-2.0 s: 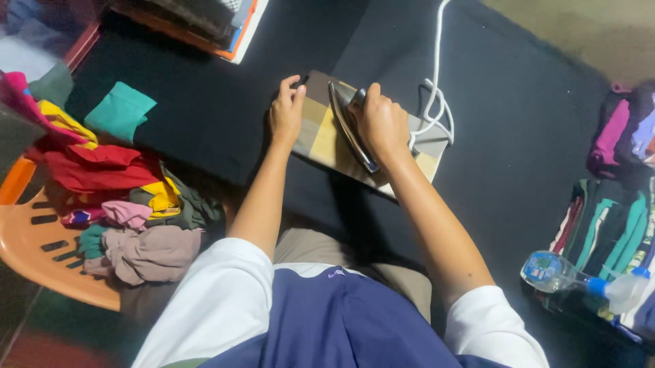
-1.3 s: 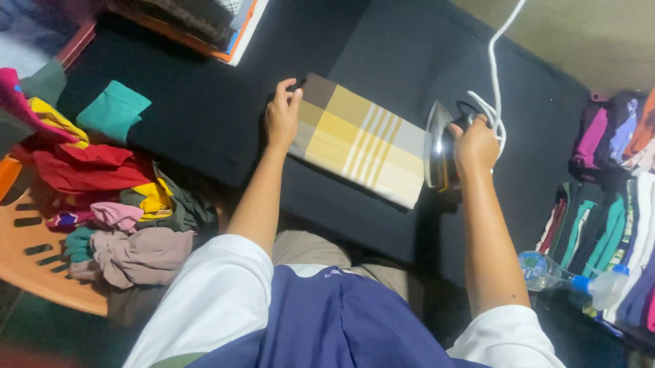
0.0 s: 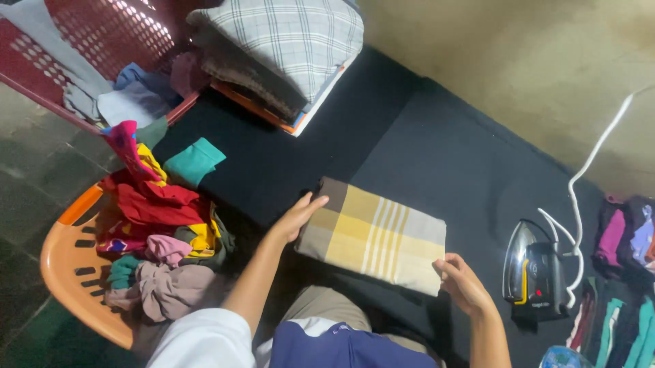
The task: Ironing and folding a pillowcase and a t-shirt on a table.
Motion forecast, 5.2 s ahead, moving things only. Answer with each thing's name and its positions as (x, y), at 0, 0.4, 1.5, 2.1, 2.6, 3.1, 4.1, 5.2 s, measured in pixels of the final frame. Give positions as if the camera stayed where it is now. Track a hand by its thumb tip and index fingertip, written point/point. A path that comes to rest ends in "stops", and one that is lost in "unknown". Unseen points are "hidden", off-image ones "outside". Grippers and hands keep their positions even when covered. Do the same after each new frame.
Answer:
yellow plaid pillowcase: (374, 235) (349, 109) (307, 20) hidden hidden hidden hidden hidden
olive t-shirt with yellow sleeves: (208, 240) (208, 240) (208, 240) (233, 209) (227, 178) (323, 196) (397, 213) (458, 161)
left hand: (326, 197)/(324, 194) (248, 138)/(246, 125) (208, 152)/(192, 135) (223, 211)/(213, 201) (196, 185)/(197, 164) (300, 146)/(281, 88) (339, 177)/(343, 170) (371, 90)/(373, 93)
right hand: (437, 261)/(436, 259) (472, 62)/(426, 62) (382, 105)/(383, 93) (417, 225)/(418, 217) (391, 222)/(392, 206) (394, 257)/(393, 239) (439, 303)/(449, 299) (562, 279)/(581, 279)

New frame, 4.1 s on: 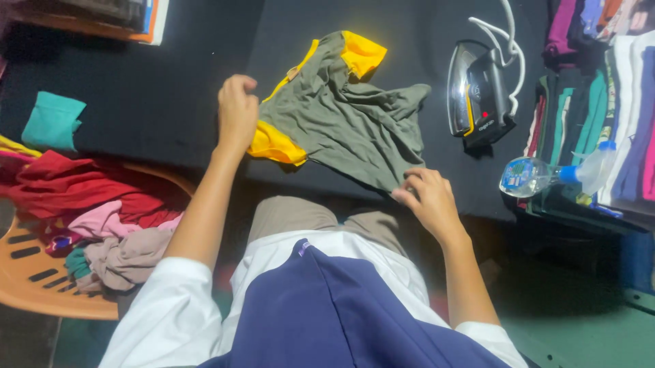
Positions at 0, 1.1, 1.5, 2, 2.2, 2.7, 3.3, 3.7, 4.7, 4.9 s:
olive t-shirt with yellow sleeves: (338, 110) (371, 18) (336, 88) (340, 88) (338, 90) (341, 96) (336, 90) (340, 93) (338, 103) (329, 108)
clear spray bottle with blue cap: (553, 176) (553, 176) (553, 176) (541, 178) (506, 194) (430, 193) (528, 190) (533, 194) (549, 173) (549, 173)
left hand: (253, 96)/(253, 86) outside (215, 116)/(212, 106) (238, 109)/(222, 104) (225, 103)/(219, 101) (219, 124)/(210, 112) (369, 166)/(372, 154) (374, 195)/(381, 190) (340, 215)/(344, 210) (322, 219)/(325, 214)
right hand: (398, 191)/(407, 183) (511, 121)/(530, 114) (493, 211)/(510, 209) (540, 170)/(553, 171) (501, 178)/(530, 161) (409, 180)/(415, 180) (538, 160)/(550, 155) (534, 188)/(581, 187) (443, 146)/(451, 136) (422, 122)/(425, 113)

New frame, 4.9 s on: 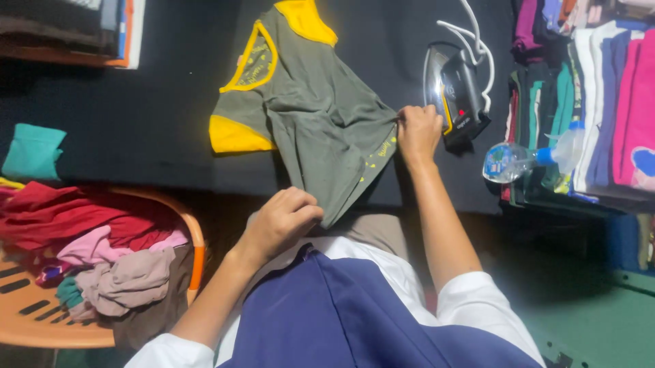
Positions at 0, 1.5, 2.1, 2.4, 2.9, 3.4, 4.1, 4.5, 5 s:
black and silver iron: (455, 94) (455, 94) (455, 94) (455, 94) (443, 77) (397, 97) (338, 80) (290, 51) (281, 94)
olive t-shirt with yellow sleeves: (312, 112) (318, 85) (312, 90) stops
left hand: (312, 220)/(315, 214) (246, 167)/(241, 160) (278, 87)/(258, 59) (263, 87)/(243, 59) (253, 139)/(241, 131) (247, 126)/(233, 115) (226, 53)/(218, 30) (219, 52)/(210, 30) (220, 51)/(211, 30)
right hand: (405, 121)/(407, 112) (411, 156)/(410, 152) (347, 87)/(362, 57) (357, 87)/(373, 57) (458, 79)/(480, 63) (410, 88)/(431, 81) (357, 78)/(379, 68) (314, 72)/(333, 54) (308, 119)/(319, 98)

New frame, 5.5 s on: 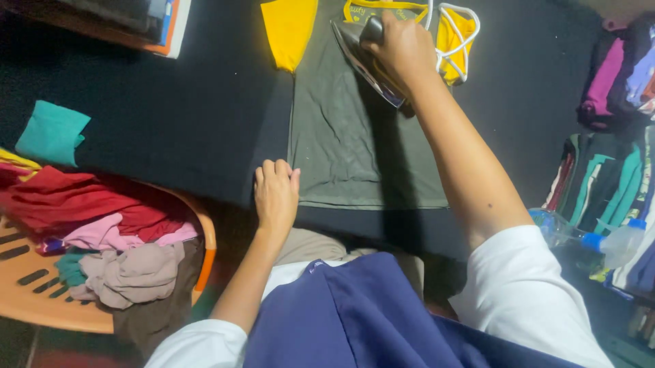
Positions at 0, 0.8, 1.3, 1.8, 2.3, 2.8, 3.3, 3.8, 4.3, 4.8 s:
black and silver iron: (370, 59) (362, 175) (364, 94) (358, 100) (355, 188) (365, 126) (372, 168) (460, 179) (451, 151) (417, 98)
left hand: (300, 168)/(286, 168) (282, 179)/(274, 179) (271, 184)/(268, 179) (358, 219)/(365, 200) (289, 179)/(279, 174) (285, 181)/(280, 182) (304, 170)/(297, 157) (237, 151)/(235, 154) (285, 88)/(278, 69) outside
right hand: (366, 46)/(390, 28) (360, 181)/(377, 165) (354, 82)/(373, 59) (350, 91)/(366, 67) (362, 192)/(368, 176) (356, 118)/(375, 102) (367, 161)/(387, 148) (457, 164)/(483, 163) (453, 136)/(480, 128) (415, 86)/(438, 81)

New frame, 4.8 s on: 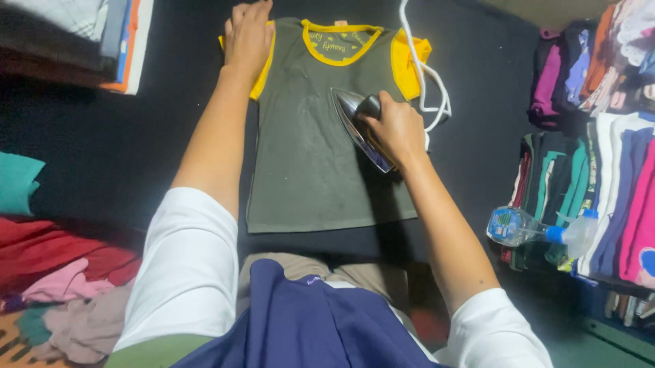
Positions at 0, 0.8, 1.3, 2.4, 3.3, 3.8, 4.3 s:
black and silver iron: (366, 127) (379, 88) (381, 86) (295, 59) (332, 71) (361, 125) (317, 144)
left hand: (270, 24)/(266, 0) (280, 1)/outside (356, 8)/(352, 5) (249, 13)/(240, 15) (242, 8)/(235, 11) (244, 11)/(237, 12) (210, 70)/(198, 56)
right hand: (362, 116)/(384, 110) (380, 77)/(406, 73) (379, 78)/(400, 76) (288, 49)/(310, 33) (331, 56)/(354, 43) (363, 116)/(385, 106) (318, 142)/(333, 126)

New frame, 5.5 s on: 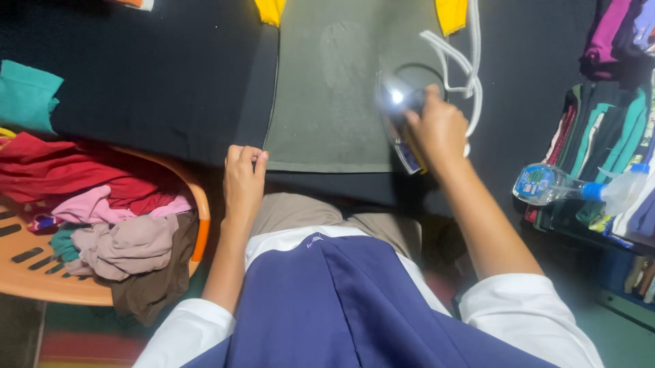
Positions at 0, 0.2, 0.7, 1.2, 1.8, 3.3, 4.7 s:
black and silver iron: (404, 121) (451, 107) (493, 109) (521, 111) stops
olive t-shirt with yellow sleeves: (353, 72) (353, 72) (353, 72) (365, 67) (372, 110) (341, 134) (399, 85)
left hand: (265, 155)/(260, 157) (266, 156)/(261, 157) (302, 177)/(298, 160) (300, 113)/(297, 113) (303, 213)/(303, 211) (358, 191)/(368, 179) outside
right hand: (409, 113)/(431, 94) (454, 90)/(482, 78) (493, 89)/(524, 84) (448, 110)/(458, 102) (340, 98)/(338, 86) (381, 161)/(379, 136) outside/(642, 69)

